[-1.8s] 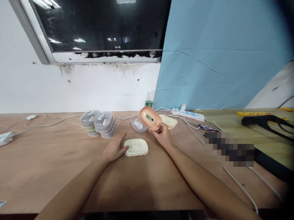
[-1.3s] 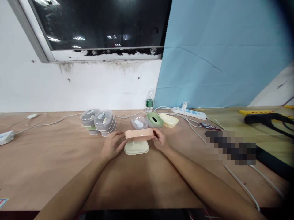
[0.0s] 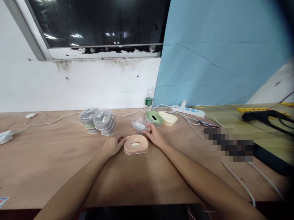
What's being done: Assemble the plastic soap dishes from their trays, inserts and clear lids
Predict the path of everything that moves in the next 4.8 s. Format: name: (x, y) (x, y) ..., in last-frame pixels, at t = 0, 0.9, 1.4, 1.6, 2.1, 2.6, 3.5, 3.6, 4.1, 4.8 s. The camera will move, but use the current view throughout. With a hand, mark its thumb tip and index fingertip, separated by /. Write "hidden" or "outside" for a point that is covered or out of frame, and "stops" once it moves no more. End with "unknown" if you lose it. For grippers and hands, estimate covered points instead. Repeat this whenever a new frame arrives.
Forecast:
peach slotted insert: (136, 144) (136, 144) (136, 144) (136, 144) (136, 144) (135, 142) (86, 108) (81, 108) (86, 110) (86, 111)
clear lid with sticker: (139, 125) (141, 125) (136, 133) (135, 136) (136, 142) (134, 140) (83, 107) (78, 106) (85, 107) (85, 108)
left hand: (126, 138)/(125, 140) (126, 139)/(126, 140) (125, 140)/(123, 126) (125, 139)/(124, 129) (127, 138)/(128, 139) (125, 135)/(126, 135) (96, 119)/(74, 108) (88, 114)/(69, 107) (93, 115)/(73, 107) (123, 141)/(124, 132)
right hand: (144, 131)/(146, 128) (145, 131)/(145, 130) (147, 132)/(145, 129) (145, 131)/(148, 138) (142, 135)/(149, 142) (141, 133)/(145, 140) (145, 129)/(147, 137) (145, 130)/(147, 137) (144, 130)/(147, 137) (157, 124)/(155, 125)

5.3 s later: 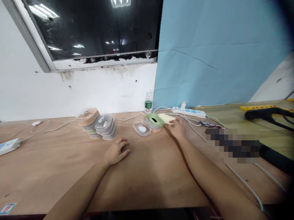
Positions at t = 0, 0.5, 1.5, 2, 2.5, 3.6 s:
green slotted insert: (155, 120) (155, 120) (154, 119) (153, 117) (132, 143) (136, 151)
cream tray: (167, 119) (172, 111) (136, 149) stops
left hand: (129, 150)/(130, 144) (128, 149)/(129, 143) (129, 149)/(129, 141) (128, 149)/(129, 141) (123, 145)/(124, 139) (128, 147)/(125, 152)
right hand: (168, 123)/(170, 123) (176, 118)/(177, 117) (154, 127)/(153, 123) (160, 123)/(159, 123) (143, 149)/(141, 139) (142, 142)/(145, 146)

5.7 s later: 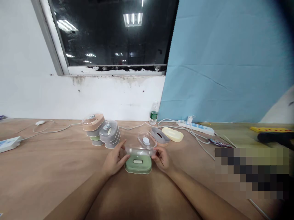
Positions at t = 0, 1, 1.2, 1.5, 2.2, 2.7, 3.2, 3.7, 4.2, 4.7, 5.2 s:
green slotted insert: (138, 163) (138, 163) (138, 163) (138, 163) (116, 135) (106, 127) stops
cream tray: (173, 134) (173, 134) (173, 134) (173, 134) (173, 134) (173, 134) (173, 134) (173, 134) (171, 133) (172, 134) (169, 125)
clear lid with sticker: (139, 150) (138, 158) (139, 158) (139, 157) (117, 132) (106, 123) stops
left hand: (128, 155)/(125, 141) (131, 157)/(130, 150) (131, 156)/(130, 151) (131, 157)/(130, 149) (118, 147)/(105, 132) (111, 133)/(97, 124) (113, 131)/(98, 121) (142, 168)/(143, 164) (134, 162)/(134, 156) (134, 164)/(135, 156) (133, 159)/(132, 145)
right hand: (151, 156)/(152, 150) (146, 151)/(152, 158) (145, 150)/(152, 157) (145, 149)/(152, 157) (146, 150)/(152, 157) (146, 152)/(150, 157) (146, 152)/(150, 157) (152, 146)/(154, 150) (174, 137)/(177, 133) (176, 141)/(174, 138) (173, 137)/(172, 135)

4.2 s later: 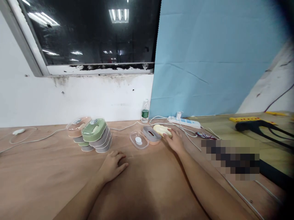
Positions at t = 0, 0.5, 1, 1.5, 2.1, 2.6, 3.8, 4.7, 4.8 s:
gray slotted insert: (151, 133) (151, 133) (151, 133) (151, 133) (150, 133) (133, 148) (136, 163) stops
cream tray: (162, 130) (163, 131) (159, 124) (135, 158) (140, 165) (139, 171) (139, 171) hidden hidden
left hand: (127, 164)/(127, 158) (127, 167)/(127, 158) (125, 161)/(123, 147) (125, 158)/(122, 145) (126, 162)/(127, 161) (121, 154)/(116, 139) (128, 159)/(127, 159) (127, 159)/(126, 152) (127, 159)/(126, 152)
right hand: (165, 134)/(167, 130) (167, 137)/(165, 135) (164, 134)/(163, 133) (143, 149)/(140, 149) (152, 138)/(151, 137) (144, 153)/(143, 142) (142, 160)/(140, 154) (143, 149)/(142, 149) (143, 149)/(143, 148)

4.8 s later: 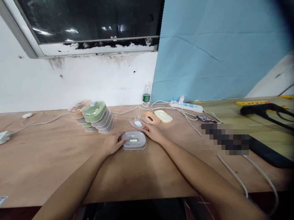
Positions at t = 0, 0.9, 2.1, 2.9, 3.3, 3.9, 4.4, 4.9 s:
gray slotted insert: (134, 140) (134, 140) (134, 140) (132, 139) (126, 132) (122, 130) (119, 126) (117, 126)
cream tray: (164, 116) (164, 116) (164, 116) (164, 116) (164, 116) (164, 116) (161, 114) (161, 107)
clear lid with sticker: (138, 123) (133, 135) (133, 137) (131, 135) (125, 130) (121, 128) (118, 124) (117, 123)
left hand: (127, 138)/(126, 133) (125, 138)/(122, 138) (125, 137)/(124, 132) (128, 149)/(128, 130) (125, 143)/(121, 126) (123, 139)/(120, 127) (120, 134)/(117, 124) (125, 138)/(124, 127)
right hand: (142, 130)/(143, 130) (142, 130)/(147, 134) (139, 133)/(148, 136) (140, 131)/(146, 136) (139, 132)/(145, 137) (141, 128)/(143, 131) (162, 119)/(162, 116) (166, 114)/(167, 113)

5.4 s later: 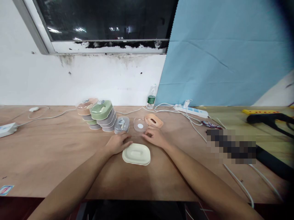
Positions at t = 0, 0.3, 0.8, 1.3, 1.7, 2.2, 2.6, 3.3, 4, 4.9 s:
peach slotted insert: (154, 120) (153, 121) (154, 120) (145, 121) (140, 133) (138, 138) (138, 138) (137, 144) stops
cream tray: (136, 154) (137, 154) (138, 152) (136, 148) (136, 148) (136, 148) (136, 148) (136, 148) hidden hidden
clear lid with sticker: (140, 125) (140, 125) (140, 125) (140, 125) (140, 125) (140, 125) (140, 125) (140, 125) (140, 125) (137, 130)
left hand: (132, 142)/(132, 138) (134, 156)/(136, 140) (134, 161)/(137, 140) (130, 137)/(125, 123) (129, 137)/(127, 126) (126, 135)/(127, 130) (129, 136)/(124, 141) (129, 139)/(121, 147) (129, 136)/(125, 144) (126, 134)/(124, 123)
right hand: (143, 135)/(147, 138) (153, 126)/(156, 122) (155, 125)/(155, 124) (153, 131)/(153, 126) (147, 143)/(146, 139) (148, 150)/(147, 140) (146, 130)/(144, 131) (142, 134)/(144, 141) (144, 131)/(141, 128) (145, 130)/(145, 136)

